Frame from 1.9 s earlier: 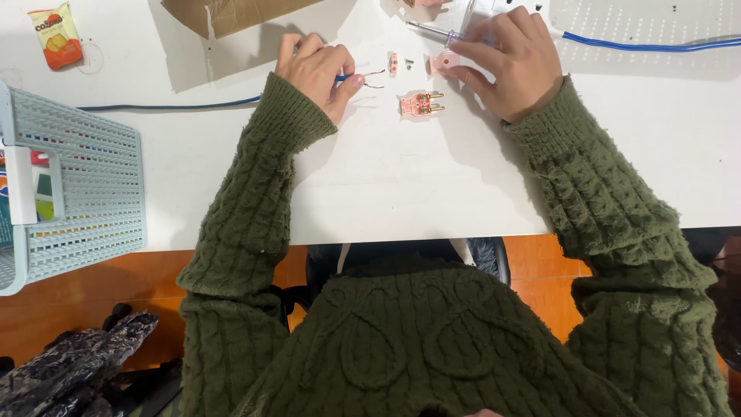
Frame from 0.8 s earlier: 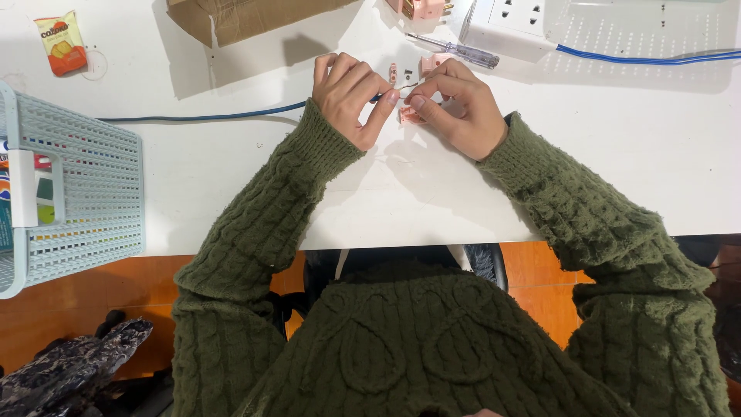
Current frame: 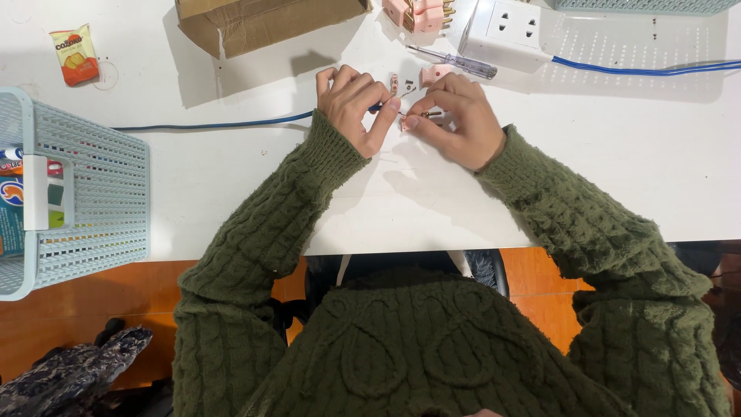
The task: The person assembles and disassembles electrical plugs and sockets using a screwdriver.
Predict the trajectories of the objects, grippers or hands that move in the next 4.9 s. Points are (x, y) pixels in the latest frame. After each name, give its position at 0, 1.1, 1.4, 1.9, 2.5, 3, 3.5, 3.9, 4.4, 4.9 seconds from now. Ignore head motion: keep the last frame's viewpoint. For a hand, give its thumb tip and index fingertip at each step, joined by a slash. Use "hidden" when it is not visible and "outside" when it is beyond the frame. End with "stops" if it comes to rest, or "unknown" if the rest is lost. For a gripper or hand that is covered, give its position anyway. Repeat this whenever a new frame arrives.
brass plug pin: (433, 114) (433, 114) (433, 114) (428, 119) (421, 114) (410, 122) (411, 121) (412, 120) (426, 103) (424, 105)
left hand: (394, 97)/(384, 112) (396, 110)/(386, 123) (391, 105)/(389, 117) (398, 128)/(394, 125) (393, 123)/(398, 115) (392, 122)/(399, 120) (376, 116)/(397, 122) (394, 118)/(395, 120) (380, 98)/(378, 116) (393, 108)/(379, 127)
right hand: (406, 122)/(411, 114) (419, 106)/(426, 103) (427, 115)/(431, 84) (430, 118)/(434, 112) (424, 120)/(431, 116) (415, 125)/(419, 120) (417, 125)/(416, 117) (411, 126)/(411, 113) (429, 102)/(426, 97) (428, 105)/(426, 98)

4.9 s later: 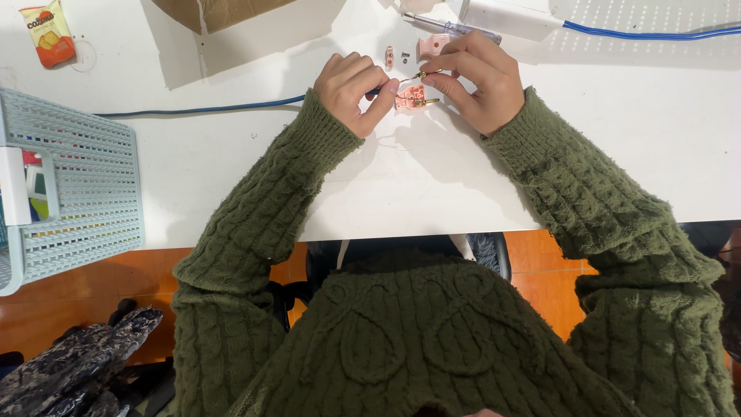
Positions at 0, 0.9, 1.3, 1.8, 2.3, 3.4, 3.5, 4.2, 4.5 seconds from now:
clear-handled screwdriver: (453, 28) (453, 28) (453, 28) (453, 28) (453, 28) (462, 27) (468, 17) (418, 55) (414, 57)
brass plug pin: (423, 74) (416, 87) (415, 92) (417, 89) (416, 89) (423, 89) stops
left hand: (390, 79)/(376, 100) (394, 86)/(383, 102) (412, 110)/(395, 97) (396, 106)/(405, 82) (393, 108)/(408, 89) (400, 103)/(390, 106) (400, 101)/(392, 105) stops
right hand: (428, 74)/(426, 67) (420, 86)/(421, 80) (416, 90)/(418, 89) (419, 92)/(420, 87) (426, 85)/(424, 87) (477, 30)/(477, 34) (484, 25)/(489, 26) (450, 48)/(460, 21) (438, 52)/(458, 31)

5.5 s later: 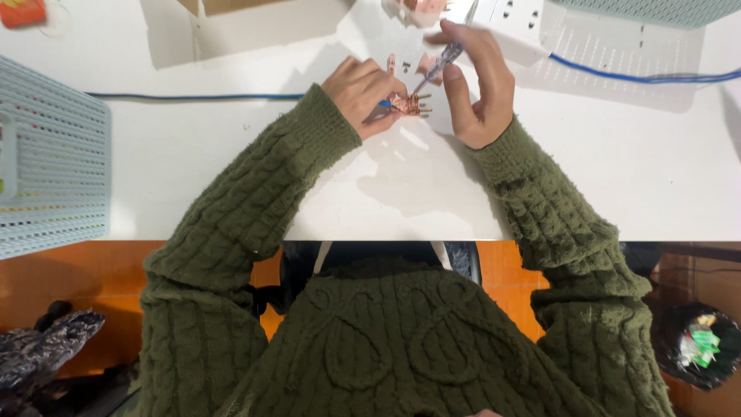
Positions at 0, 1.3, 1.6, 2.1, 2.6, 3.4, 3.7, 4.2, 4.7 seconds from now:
blue cable with stripped ends: (236, 97) (244, 98) (244, 96) (238, 96) (237, 96) (237, 99) (238, 99) (256, 101) (261, 103)
clear-handled screwdriver: (440, 64) (436, 74) (434, 73) (434, 77) (428, 72) (428, 83) (432, 76) (441, 81) (473, 53)
right hand: (453, 68)/(442, 28) (448, 74)/(438, 45) (445, 76)/(436, 44) (419, 77)/(425, 62) (436, 77)/(426, 48) (421, 86)/(422, 67) (426, 79)/(430, 57) (444, 85)/(436, 62) (481, 54)/(492, 46)

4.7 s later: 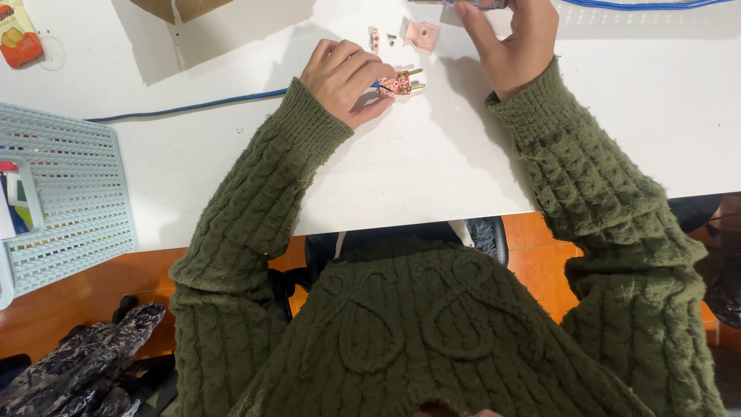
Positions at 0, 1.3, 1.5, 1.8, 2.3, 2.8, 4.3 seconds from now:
clear-handled screwdriver: (454, 2) (445, 19) stops
brass plug pin: (415, 87) (409, 89) (403, 82) (400, 81) (402, 84) (400, 89) (397, 90)
left hand: (393, 87)/(389, 75) (393, 81)/(387, 83) (392, 78)/(390, 75) (386, 79)/(393, 78) (387, 82)/(389, 83) (390, 87)/(385, 88) (383, 85)/(380, 91)
right hand: (466, 1)/outside (410, 91)/(415, 82) (408, 85)/(412, 77) (404, 83)/(403, 75) (406, 84)/(408, 75) (403, 85)/(401, 80) (397, 93)/(400, 83)

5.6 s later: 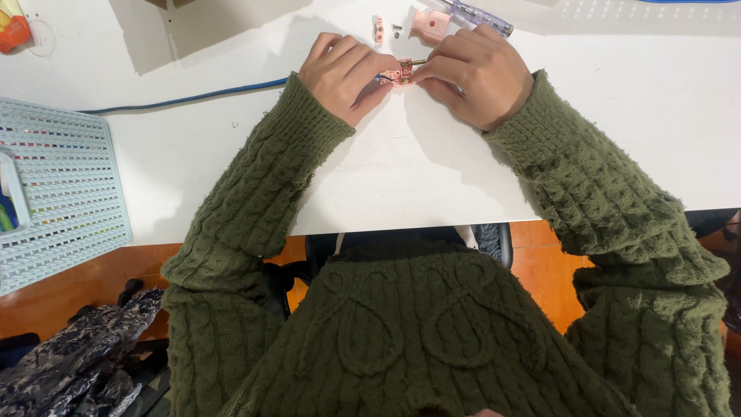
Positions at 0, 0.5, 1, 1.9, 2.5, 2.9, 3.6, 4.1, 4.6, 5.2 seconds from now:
blue cable with stripped ends: (232, 90) (228, 91) (222, 91) (220, 90) (219, 89) (218, 89) (200, 80) (201, 82) (222, 84) (227, 85)
clear-handled screwdriver: (463, 10) (465, 9) (481, 4) (430, 43) (421, 43) (418, 43) (415, 35) (414, 29) (417, 41) (417, 43)
left hand: (394, 72)/(393, 66) (389, 69)/(403, 60) (399, 66)/(406, 64) (384, 65)/(408, 62) (378, 66)/(413, 59) (376, 64)/(417, 58) (382, 61)/(409, 50) (382, 59)/(412, 48) (382, 61)/(409, 56) (381, 63)/(411, 56)
right hand: (419, 78)/(416, 76) (483, 21)/(493, 7) (490, 6)/outside (441, 49)/outside (422, 51)/(415, 15) (413, 51)/(412, 21) (417, 41)/(404, 8) (418, 41)/(408, 10) (425, 48)/(408, 20) (421, 48)/(406, 25)

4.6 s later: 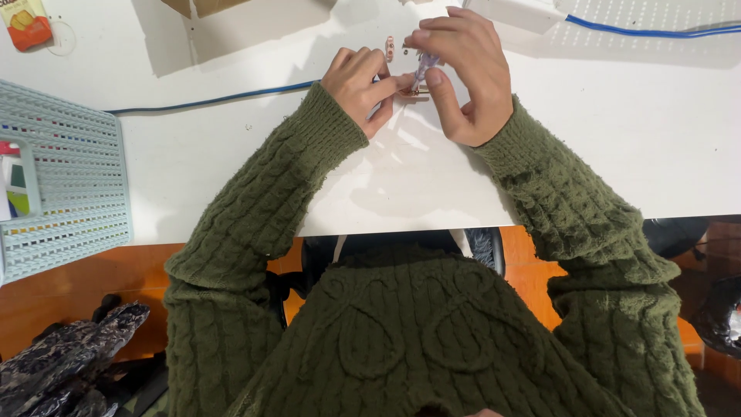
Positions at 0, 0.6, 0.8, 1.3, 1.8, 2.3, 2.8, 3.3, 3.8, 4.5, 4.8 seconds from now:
blue cable with stripped ends: (245, 94) (250, 94) (251, 95) (252, 95) (250, 95) (243, 98) (250, 94) (256, 94) (251, 93) (238, 93) (216, 91)
clear-handled screwdriver: (425, 64) (424, 66) (423, 70) (424, 67) (421, 65) (469, 35) (460, 46) (441, 57) (431, 58) (424, 59) (421, 49)
small pink clamp piece: (390, 47) (390, 47) (390, 47) (390, 47) (390, 47) (382, 47) (408, 86) (409, 88) (409, 87) (408, 87) (405, 79)
left hand: (385, 82)/(412, 80) (385, 84)/(414, 79) (384, 85)/(412, 80) (382, 86)/(412, 81) (378, 86)/(408, 82) (382, 59)/(382, 44) (405, 96)/(405, 83) (408, 99)/(395, 89) (410, 98)/(399, 86) (414, 96)/(402, 85) (413, 90)/(407, 78)
right hand: (431, 70)/(417, 45) (427, 70)/(415, 50) (427, 75)/(415, 53) (418, 73)/(417, 53) (418, 70)/(414, 48) (463, 40)/(472, 14) (458, 47)/(464, 24) (437, 61)/(440, 41) (422, 68)/(424, 44) (417, 66)/(415, 38) (417, 53)/(415, 26)

